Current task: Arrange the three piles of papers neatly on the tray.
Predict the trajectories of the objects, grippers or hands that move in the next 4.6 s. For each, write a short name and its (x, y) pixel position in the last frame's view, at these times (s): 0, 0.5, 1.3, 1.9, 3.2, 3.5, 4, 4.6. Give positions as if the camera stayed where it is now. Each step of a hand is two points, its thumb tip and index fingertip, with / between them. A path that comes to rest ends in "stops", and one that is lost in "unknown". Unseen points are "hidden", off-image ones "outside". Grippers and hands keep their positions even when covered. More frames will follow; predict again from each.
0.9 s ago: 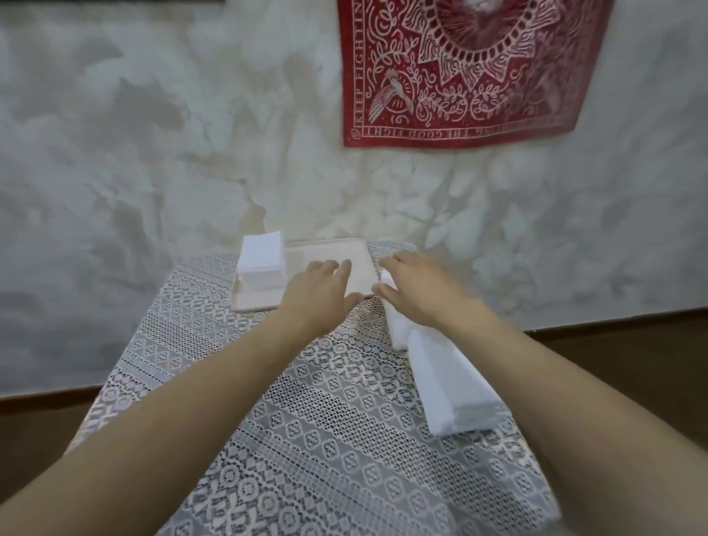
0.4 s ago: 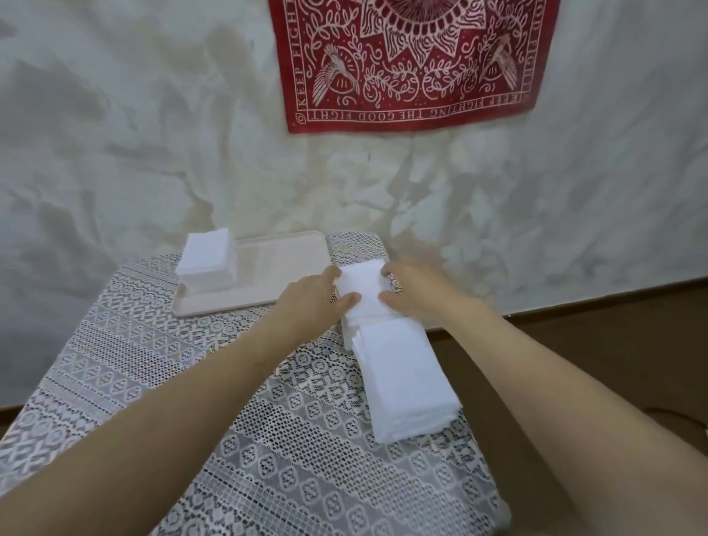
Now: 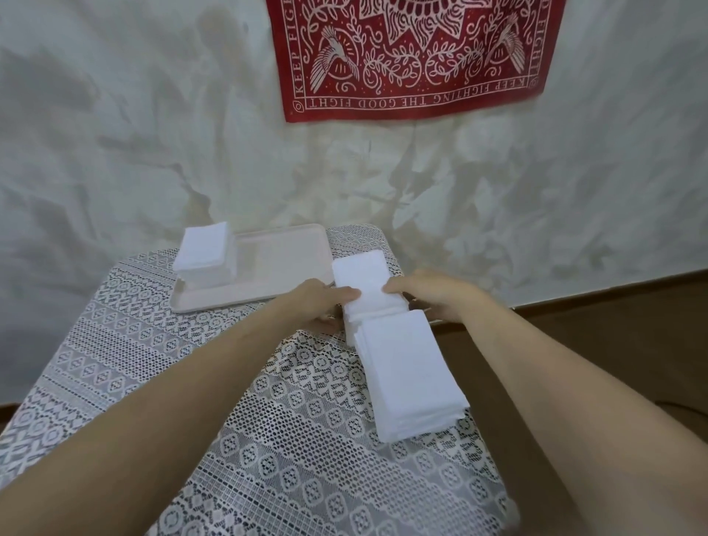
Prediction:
stack of white paper napkins: (366, 287) (370, 288) (350, 260) (275, 257) (253, 245) (252, 242) stops
left hand: (358, 292)/(344, 307) (361, 302)/(345, 305) (334, 265)/(339, 272) (252, 257)/(259, 270) (231, 256)/(234, 278) (236, 256)/(236, 274) (224, 267)/(227, 273) (222, 322)/(205, 277)
right hand: (384, 292)/(390, 297) (372, 284)/(375, 293) (345, 254)/(348, 262) (273, 260)/(276, 260) (262, 254)/(263, 242) (260, 248)/(266, 241) (251, 253)/(266, 250) (246, 315)/(255, 282)

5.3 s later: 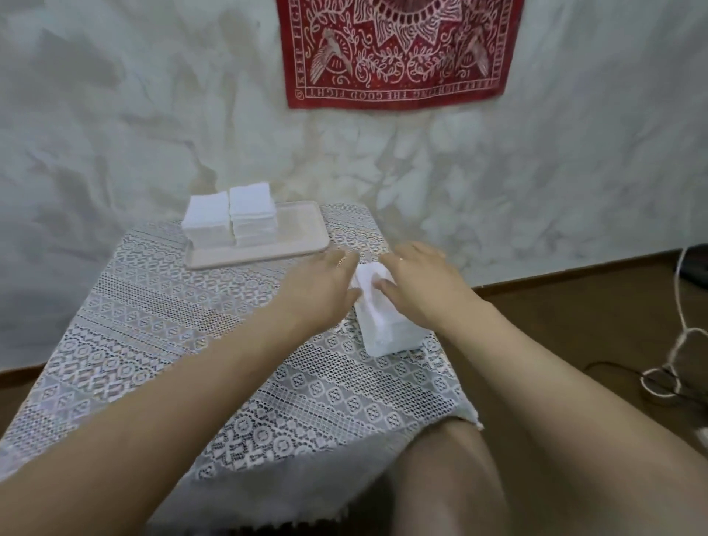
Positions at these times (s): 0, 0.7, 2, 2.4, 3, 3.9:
stack of white paper napkins: (387, 311) (390, 307) (358, 276) (320, 233) (298, 209) (296, 203)
left hand: (359, 285)/(355, 246) (378, 303)/(361, 316) (343, 267)/(340, 276) (309, 231)/(309, 239) (293, 205)/(297, 225) (288, 216)/(290, 232)
right hand: (376, 275)/(382, 259) (398, 303)/(397, 307) (363, 270)/(365, 271) (323, 230)/(324, 239) (309, 213)/(310, 214) (304, 212)/(309, 208)

